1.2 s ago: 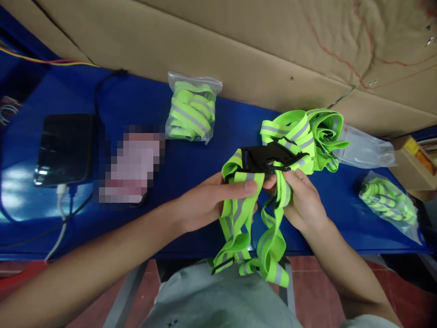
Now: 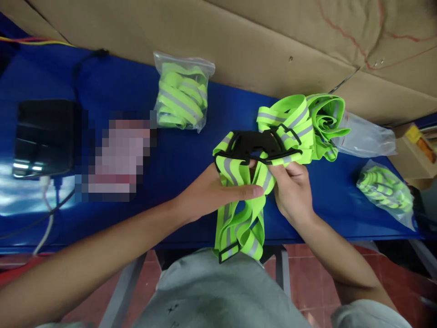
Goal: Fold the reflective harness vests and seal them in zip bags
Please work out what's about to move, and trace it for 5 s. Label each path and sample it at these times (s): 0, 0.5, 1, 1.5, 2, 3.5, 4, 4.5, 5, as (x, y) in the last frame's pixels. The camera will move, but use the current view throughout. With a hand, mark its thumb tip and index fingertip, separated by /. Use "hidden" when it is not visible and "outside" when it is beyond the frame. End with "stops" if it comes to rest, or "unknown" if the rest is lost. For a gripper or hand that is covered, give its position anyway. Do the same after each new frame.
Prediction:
neon green reflective harness vest: (247, 184) (237, 199) (245, 186) (235, 194) (250, 184) (258, 170) (244, 186) (256, 189) (256, 185)
left hand: (269, 190)/(262, 174) (259, 190)/(255, 183) (268, 205)/(268, 194) (258, 204)/(250, 199) (266, 204)/(256, 206) (268, 205)/(263, 176) (266, 196)/(267, 199) (270, 228)/(274, 213) (262, 196)/(257, 189)
right hand: (268, 163)/(264, 172) (252, 163)/(249, 158) (269, 143)/(265, 155) (240, 197)/(240, 158) (256, 174)/(271, 185) (267, 153)/(260, 158) (254, 167)/(246, 149) (257, 173)/(261, 183) (266, 160)/(276, 175)

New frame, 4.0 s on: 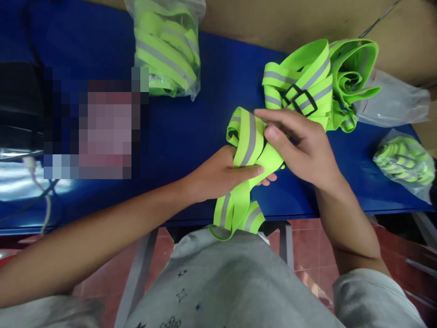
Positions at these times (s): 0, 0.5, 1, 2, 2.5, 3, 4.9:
neon green reflective harness vest: (249, 159) (263, 162) (262, 159) (280, 149) (286, 149) (264, 167) (277, 137)
left hand: (274, 170)/(275, 174) (280, 204)/(284, 188) (270, 170)/(264, 163) (264, 192)/(266, 155) (233, 207)/(230, 200) (202, 250)/(187, 223) (306, 161)/(302, 145)
right hand: (261, 135)/(250, 115) (266, 141)/(268, 155) (276, 126)/(286, 146) (315, 90)/(347, 124) (316, 89)/(353, 121) (307, 93)/(343, 122) unknown

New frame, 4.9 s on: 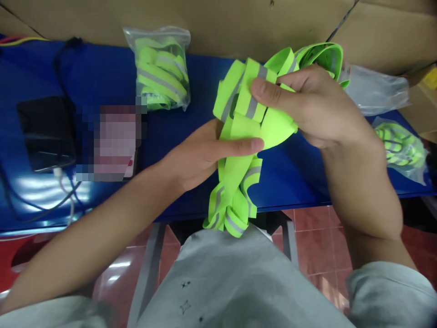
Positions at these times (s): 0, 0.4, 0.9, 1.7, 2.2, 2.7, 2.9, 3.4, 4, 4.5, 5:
neon green reflective harness vest: (246, 129) (237, 149) (230, 153) (245, 154) (238, 161) (206, 114) (198, 106) (210, 122) (220, 143) (220, 129) (224, 141)
left hand: (269, 146)/(270, 135) (263, 156)/(258, 133) (255, 160)/(243, 113) (250, 147)/(247, 116) (256, 156)/(248, 144) (209, 94)/(206, 77) (196, 81)/(203, 79) (215, 98)/(202, 74) (234, 125)/(214, 99) (245, 140)/(240, 118) (253, 158)/(251, 162)

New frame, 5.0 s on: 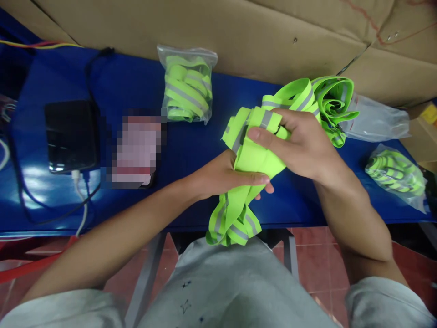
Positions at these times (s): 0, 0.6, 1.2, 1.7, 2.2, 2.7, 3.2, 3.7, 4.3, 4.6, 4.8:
neon green reflective harness vest: (249, 162) (251, 177) (256, 171) (268, 174) (253, 176) (267, 165) (265, 165) (251, 167) (281, 136) (293, 122) (288, 124)
left hand: (275, 181)/(269, 182) (269, 178)/(262, 180) (277, 197)/(279, 202) (277, 201)/(272, 203) (273, 187)/(262, 194) (274, 206)/(277, 200) (269, 201)/(263, 200) (271, 188)/(268, 187) (280, 190)/(274, 181) (269, 173)/(269, 141) (263, 166)/(263, 144)
right hand: (246, 131)/(257, 140) (265, 136)/(250, 141) (259, 155)/(260, 136) (275, 139)/(255, 145) (256, 170)/(245, 143) (268, 152)/(269, 135) (273, 136)/(259, 149) (257, 169)/(250, 135) (289, 131)/(280, 122) (311, 101)/(299, 100) (308, 100)/(293, 101)

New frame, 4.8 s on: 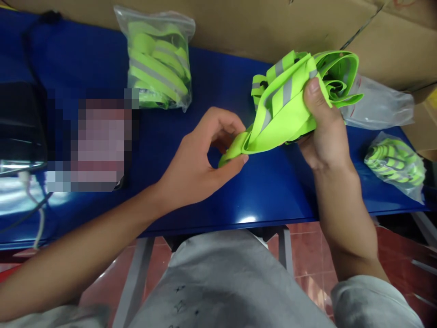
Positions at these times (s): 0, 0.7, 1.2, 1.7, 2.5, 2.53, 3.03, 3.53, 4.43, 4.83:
neon green reflective harness vest: (281, 108) (276, 112) (254, 137) (248, 152) (239, 142) (240, 141) (236, 139) (237, 132) (248, 149) (249, 145)
clear plastic zip bag: (382, 104) (382, 104) (382, 104) (382, 104) (382, 104) (382, 104) (382, 104) (392, 88) (278, 85) (293, 87)
left hand: (251, 161)/(250, 134) (258, 170)/(234, 156) (255, 174)/(247, 160) (258, 181)/(255, 94) (256, 174)/(236, 81) (258, 179)/(238, 81) (259, 156)/(253, 131) (257, 159)/(248, 129) (265, 180)/(263, 145) (263, 178)/(260, 141)
right hand: (306, 74)/(288, 80) (295, 89)/(272, 87) (271, 128)/(247, 117) (262, 126)/(236, 129) (230, 159)/(236, 138) (232, 155)/(237, 138) (244, 139)/(238, 123) (394, 60)/(373, 60) (259, 135)/(254, 131) (263, 134)/(253, 126)

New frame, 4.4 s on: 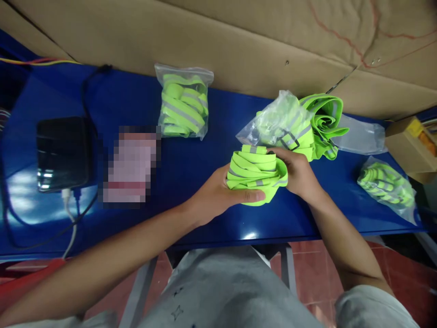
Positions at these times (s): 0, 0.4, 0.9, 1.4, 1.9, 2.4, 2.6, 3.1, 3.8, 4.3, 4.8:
neon green reflective harness vest: (255, 175) (256, 171) (260, 183) (252, 172) (248, 166) (242, 160) (236, 147) (241, 151) (256, 156) (253, 179) (249, 186)
clear plastic zip bag: (279, 124) (290, 127) (286, 129) (298, 118) (258, 107) (271, 113) (259, 98) (246, 104) (242, 149) (248, 181) (251, 187)
left hand: (270, 203)/(267, 171) (268, 200)/(264, 167) (272, 211)/(270, 186) (265, 195)/(237, 165) (263, 189)/(248, 155) (256, 172)/(230, 154) (251, 162)/(229, 140) (232, 136)/(246, 140) (254, 176)/(251, 185) (268, 199)/(262, 165) (271, 205)/(267, 164)
right hand: (264, 162)/(259, 157) (267, 161)/(258, 154) (278, 165)/(267, 157) (279, 177)/(267, 169) (272, 171)/(269, 155) (271, 172)/(266, 163) (257, 180)/(253, 163) (247, 178)/(249, 158) (259, 184)/(265, 149) (262, 194)/(262, 170) (266, 203)/(250, 185)

